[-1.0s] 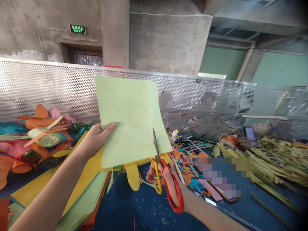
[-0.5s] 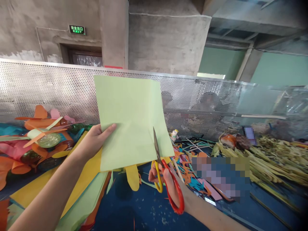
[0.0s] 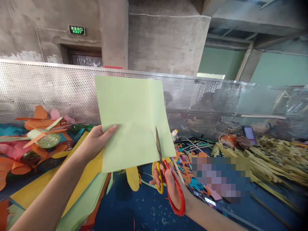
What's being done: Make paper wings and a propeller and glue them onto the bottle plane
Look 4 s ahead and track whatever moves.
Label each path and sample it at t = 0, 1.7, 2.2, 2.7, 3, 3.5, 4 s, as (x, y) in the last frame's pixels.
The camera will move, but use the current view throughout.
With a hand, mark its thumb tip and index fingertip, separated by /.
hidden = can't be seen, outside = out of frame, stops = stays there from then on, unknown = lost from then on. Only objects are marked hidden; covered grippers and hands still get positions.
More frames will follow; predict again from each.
light green paper sheet: (132, 123) (130, 134) (118, 152) (121, 161) (123, 158) (119, 169) (110, 187)
red and yellow scissors: (164, 171) (165, 168) (151, 181) (155, 186) (156, 183) (158, 181) (154, 190)
left hand: (117, 127)/(121, 128) (118, 140)/(123, 135) (102, 126)/(103, 121) (99, 132)/(100, 113) (99, 129)/(102, 118) (101, 136)/(104, 118) (101, 149)/(110, 141)
right hand: (164, 166)/(156, 180) (164, 165)/(157, 177) (150, 184)/(150, 200) (150, 196)/(149, 200) (152, 188)/(151, 201) (154, 185)/(148, 185) (151, 198)/(143, 199)

